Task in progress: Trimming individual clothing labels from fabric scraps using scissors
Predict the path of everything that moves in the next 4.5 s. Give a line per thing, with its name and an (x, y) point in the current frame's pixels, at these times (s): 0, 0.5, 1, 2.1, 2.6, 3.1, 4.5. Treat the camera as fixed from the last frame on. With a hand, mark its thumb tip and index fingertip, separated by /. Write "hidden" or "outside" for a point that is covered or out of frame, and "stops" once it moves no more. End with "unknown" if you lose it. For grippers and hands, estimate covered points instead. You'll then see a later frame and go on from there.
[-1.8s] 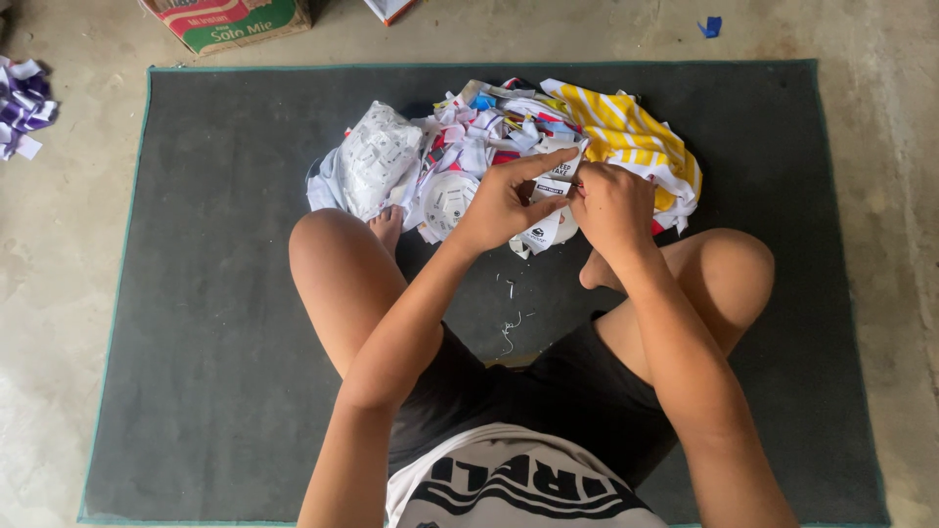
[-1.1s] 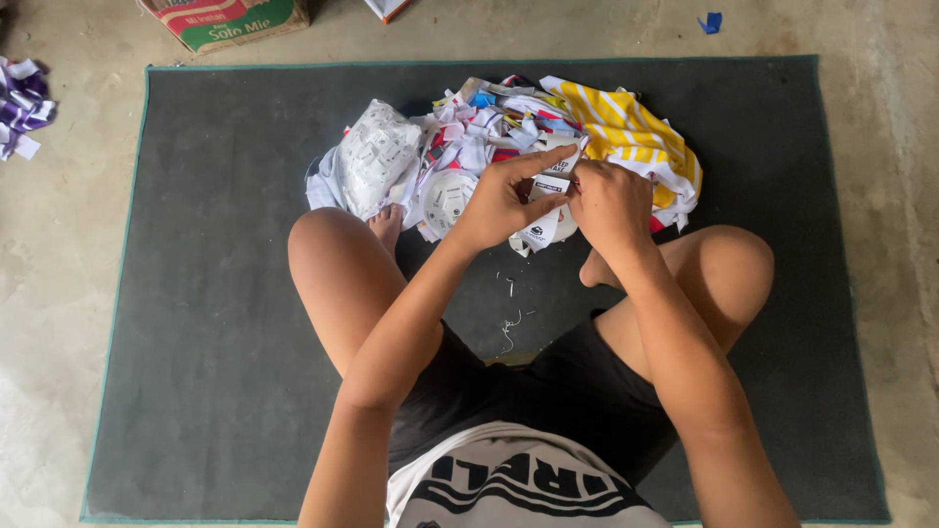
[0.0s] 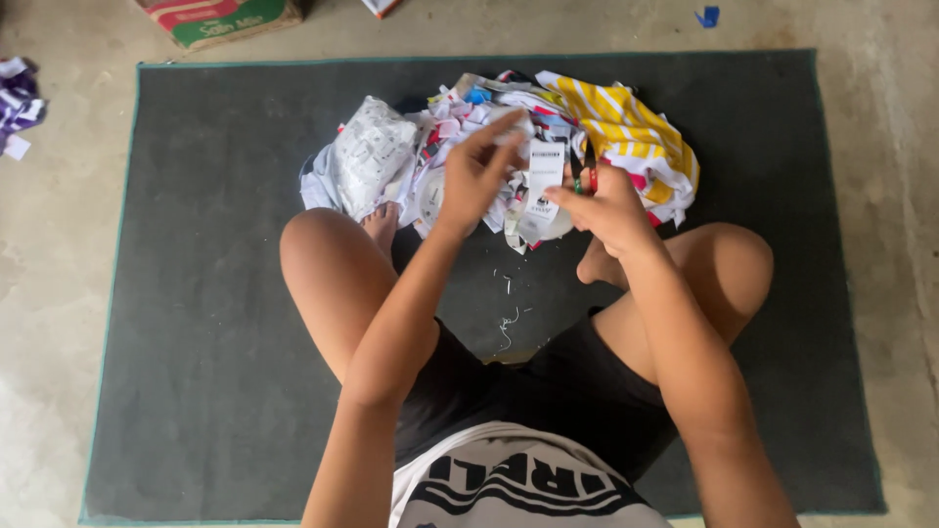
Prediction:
red and green thread snips: (584, 167) (611, 164) (610, 167) (604, 209) (621, 212) (619, 210) (655, 107)
white printed label strip: (544, 182) (566, 177) (563, 177) (558, 196) (567, 203) (570, 198) (573, 135)
left hand: (523, 139)/(524, 112) (451, 201)/(437, 192) (450, 186)/(444, 188) (451, 203)/(445, 210) (434, 201)/(432, 205) (443, 201)/(443, 207) (569, 161)/(569, 164)
right hand: (551, 190)/(557, 182) (575, 184)/(580, 176) (573, 183)/(578, 178) (556, 207)/(558, 200) (561, 215)/(568, 214) (564, 210)/(568, 211) (617, 106)/(629, 103)

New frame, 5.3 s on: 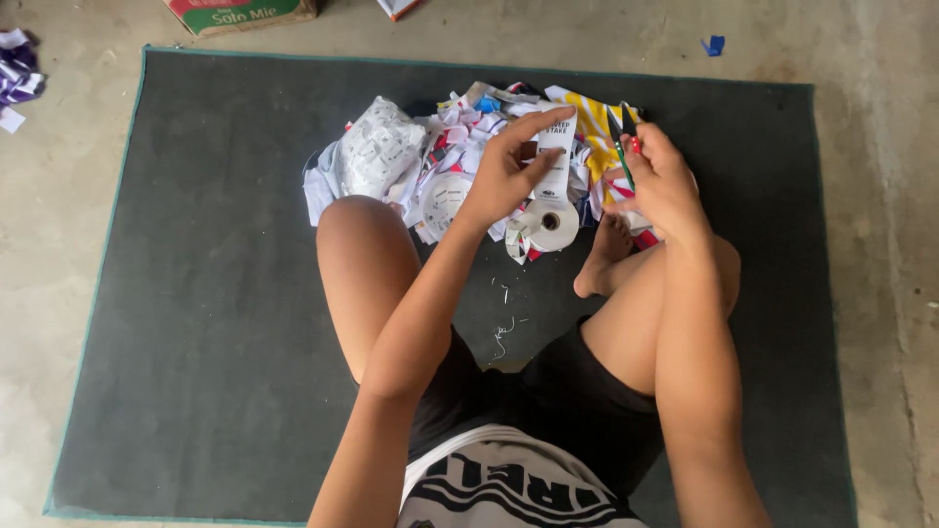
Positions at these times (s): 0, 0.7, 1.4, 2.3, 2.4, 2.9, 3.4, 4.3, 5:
red and green thread snips: (625, 139) (614, 157) (594, 160) (594, 162) (594, 162) (594, 159) stops
white printed label strip: (553, 154) (571, 150) stops
left hand: (558, 151)/(572, 112) (582, 183)/(584, 116) stops
right hand: (629, 144)/(621, 138) (606, 159)/(623, 168) (601, 166)/(604, 164) (603, 163)/(605, 166) (603, 163)/(605, 166) (602, 165)/(603, 164) (597, 167)/(600, 163) (595, 170)/(601, 165) (599, 162)/(606, 167)

